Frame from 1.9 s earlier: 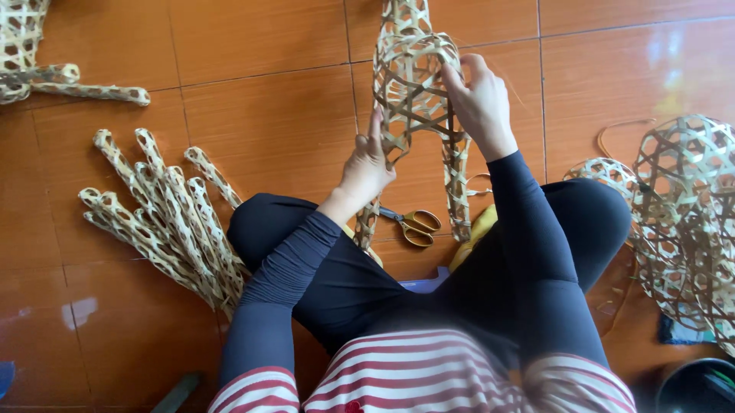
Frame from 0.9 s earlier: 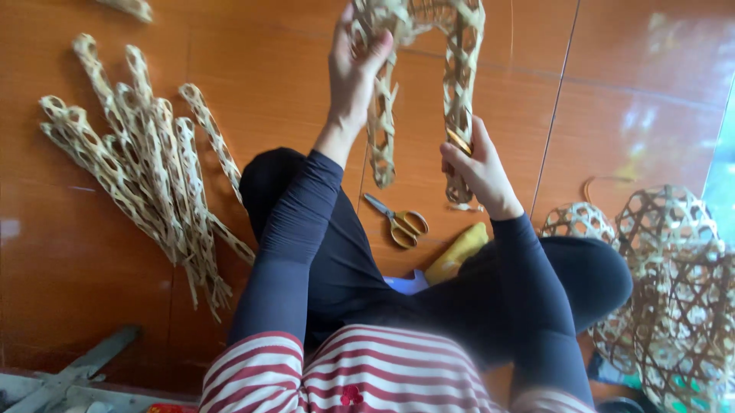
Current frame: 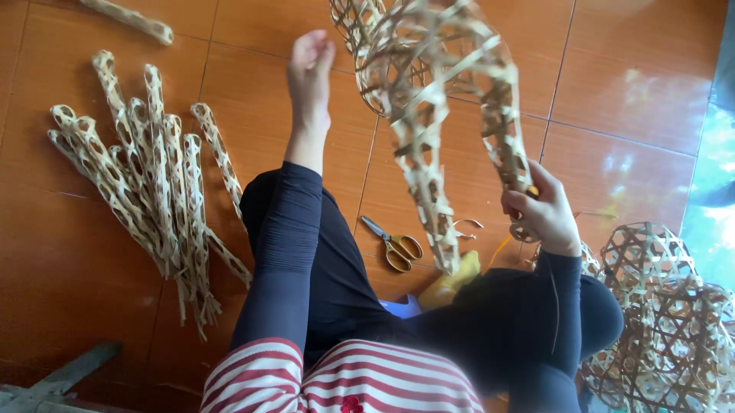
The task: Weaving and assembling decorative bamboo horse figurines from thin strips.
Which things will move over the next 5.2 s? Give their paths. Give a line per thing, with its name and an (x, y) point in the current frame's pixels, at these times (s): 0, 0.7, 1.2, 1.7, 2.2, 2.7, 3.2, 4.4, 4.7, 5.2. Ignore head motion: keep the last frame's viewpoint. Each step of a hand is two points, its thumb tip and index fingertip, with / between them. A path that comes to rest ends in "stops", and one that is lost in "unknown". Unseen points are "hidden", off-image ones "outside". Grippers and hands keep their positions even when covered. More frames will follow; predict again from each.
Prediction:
woven bamboo horse figure with two legs: (425, 55) (454, 54) (456, 59) (394, 11) (469, 87) (475, 82) (477, 57) (469, 77) (460, 87) (462, 87)
thin orange tying strip: (528, 197) (502, 245) (533, 239) (579, 231) (654, 217) stops
left hand: (333, 43)/(329, 31) (235, 12)/outside (312, 53)/(339, 25) (371, 61)/(345, 1) (412, 70)/(426, 52) (424, 93)/(450, 93) (446, 103)/(442, 83) (396, 77)/(394, 54) (373, 76)/(368, 52) (368, 66)/(374, 39)
right hand: (506, 195)/(504, 170) (532, 188)/(515, 174) (528, 177)/(513, 175) (486, 221)/(497, 211) (533, 183)/(473, 132) (533, 141)/(474, 105) (583, 158)/(622, 76) (518, 166)/(540, 161) (562, 133)/(587, 113) (554, 144)/(572, 129)

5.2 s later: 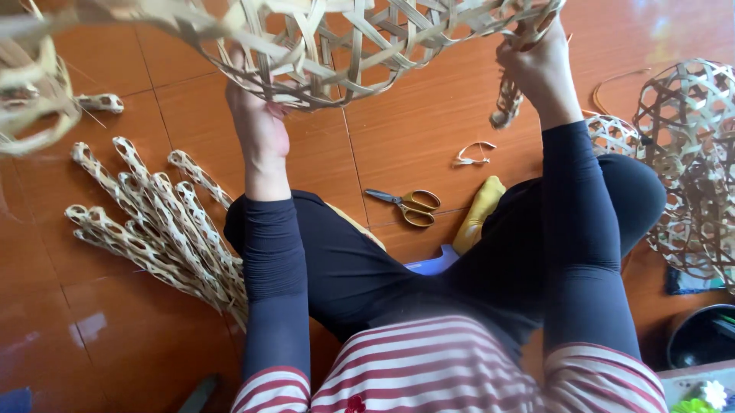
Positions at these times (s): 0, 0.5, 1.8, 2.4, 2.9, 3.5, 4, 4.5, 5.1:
woven bamboo horse figure with two legs: (367, 34) outside outside outside (484, 7) (397, 37) (383, 76) (440, 41) (384, 60)
left hand: (254, 64)/(251, 33) (248, 72)/(259, 8) (432, 129)/(449, 112) (437, 138)/(453, 114) (450, 135)/(452, 112) (230, 72)/(253, 59) (333, 147)/(324, 121) (280, 111)/(241, 83) (251, 273)/(251, 280)
right hand: (507, 44)/(520, 18) (494, 55)/(501, 35) (469, 62)/(451, 52) (473, 64)/(452, 52) (469, 66)/(459, 53) (481, 57)/(493, 36) (471, 63)/(487, 36) (493, 73)/(508, 54) (514, 74)/(528, 39)

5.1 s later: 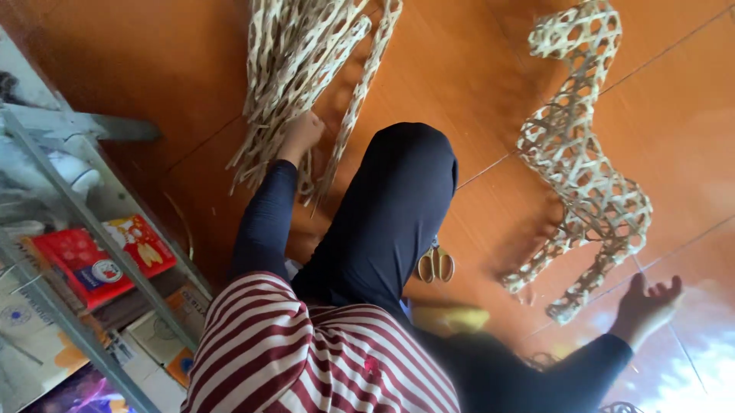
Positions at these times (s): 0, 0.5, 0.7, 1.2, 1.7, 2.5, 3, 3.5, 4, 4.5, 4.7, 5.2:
narrow woven bamboo leg tube: (357, 101) (367, 43) (445, 12) (642, 272) (642, 166) (576, 215) (575, 216) (528, 163) (532, 156) (535, 145) (546, 137) (556, 127)
left hand: (325, 123)/(315, 126) (359, 113)/(355, 119) (428, 65)/(426, 51) (635, 188)/(647, 194) (667, 199)/(695, 173) (631, 236)/(656, 221) (625, 238)/(636, 235) (610, 223)/(625, 223) (621, 219)/(612, 219) (629, 184)/(640, 180) (631, 166)/(638, 163) (622, 146)/(643, 140)
right hand: (632, 279)/(674, 279) (583, 283)/(605, 265) (590, 281)/(612, 263) (628, 256)/(676, 242) (590, 222)/(659, 217) (678, 261)/(694, 258) (688, 252)/(680, 254) (656, 240)/(647, 237) (668, 246)/(652, 243) unknown

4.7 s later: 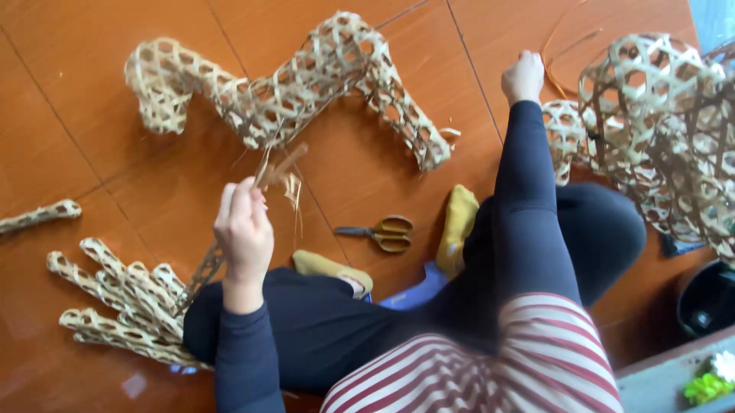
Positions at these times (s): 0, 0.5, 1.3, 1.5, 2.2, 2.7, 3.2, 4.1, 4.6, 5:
narrow woven bamboo leg tube: (224, 247) (224, 218) (280, 219) (278, 226) (278, 234) (273, 248) (251, 256) (227, 265) (235, 255) (224, 254)
thin orange tying strip: (547, 67) (545, 86) (245, 201) (323, 266) (268, 242) (299, 236) (285, 232) (300, 239) (319, 255) (301, 236)
left hand: (254, 189)/(254, 178) (243, 180)/(243, 158) (295, 198)/(311, 188) (290, 207)/(295, 181) (304, 203)/(318, 197) (327, 200)/(338, 196) (310, 191)/(312, 184) (309, 229)/(311, 217) (328, 230)/(337, 223) (313, 202)/(313, 194)
right hand: (515, 62)/(518, 59) (508, 75)/(534, 54) (325, 169)/(318, 171) (332, 186)/(322, 181) (326, 208)/(319, 181) (325, 188)/(326, 186) (322, 192)/(321, 187) (350, 210)/(343, 207) (349, 192)/(343, 189) (334, 226)/(334, 224)

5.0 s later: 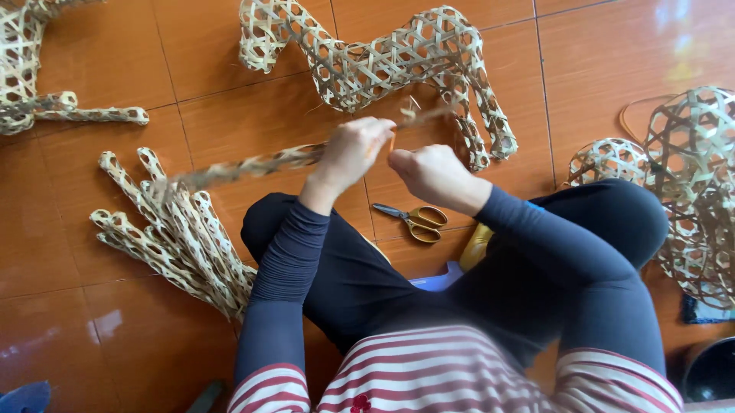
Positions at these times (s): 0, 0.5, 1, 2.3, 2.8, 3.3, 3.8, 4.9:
narrow woven bamboo leg tube: (293, 157) (294, 168) (296, 175) (372, 242) (373, 248) (373, 249) (369, 263) (368, 247)
thin orange tying strip: (392, 140) (388, 140) (400, 143) (391, 140) (388, 134) (393, 144) (396, 152) (391, 158)
left hand: (390, 132)/(391, 124) (387, 135)/(388, 122) (399, 164)/(403, 154) (385, 142)/(393, 153) (400, 154)/(397, 150) (397, 153)/(391, 154) (395, 155)/(389, 151) (395, 157)/(386, 157)
right hand: (401, 161)/(399, 160) (406, 165)/(399, 162) (413, 167)/(406, 166) (404, 139)/(400, 139) (408, 143)/(400, 138) (409, 158)/(404, 147) (407, 155)/(400, 138) (404, 157)/(397, 148)

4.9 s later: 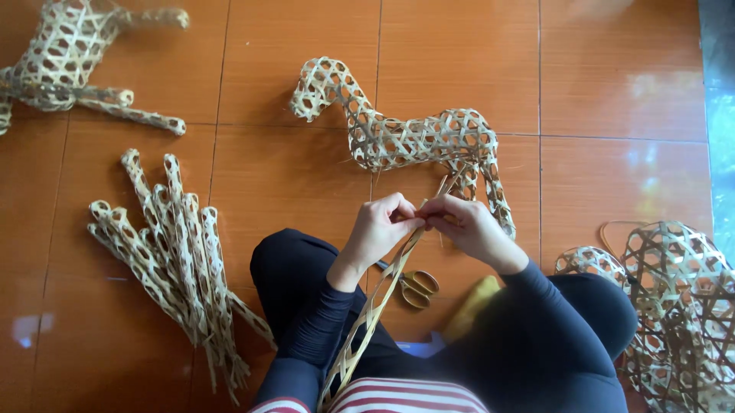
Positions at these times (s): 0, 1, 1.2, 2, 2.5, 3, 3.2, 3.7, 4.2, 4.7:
narrow woven bamboo leg tube: (379, 296) (376, 299) (377, 303) (384, 288) (384, 281) (386, 277) (384, 282) (380, 294) (377, 306) (383, 303)
thin orange tying strip: (418, 218) (421, 215) (426, 218) (429, 214) (425, 195) (419, 216) (422, 209) (421, 212) (428, 205) (429, 211)
left hand: (422, 218)/(414, 217) (420, 213)/(417, 210) (421, 211)/(418, 208) (418, 219)/(407, 228) (408, 197)/(402, 213) (420, 220)/(418, 211) (419, 217)/(416, 211) (423, 220)/(416, 218) (422, 210)/(422, 204) (430, 214)/(420, 211)
right hand: (430, 220)/(425, 211) (430, 217)/(423, 206) (432, 216)/(427, 207) (445, 203)/(452, 202) (442, 205)/(447, 210) (423, 222)/(424, 218) (427, 213)/(423, 201) (424, 229)/(427, 224) (433, 214)/(429, 200) (435, 222)/(432, 214)

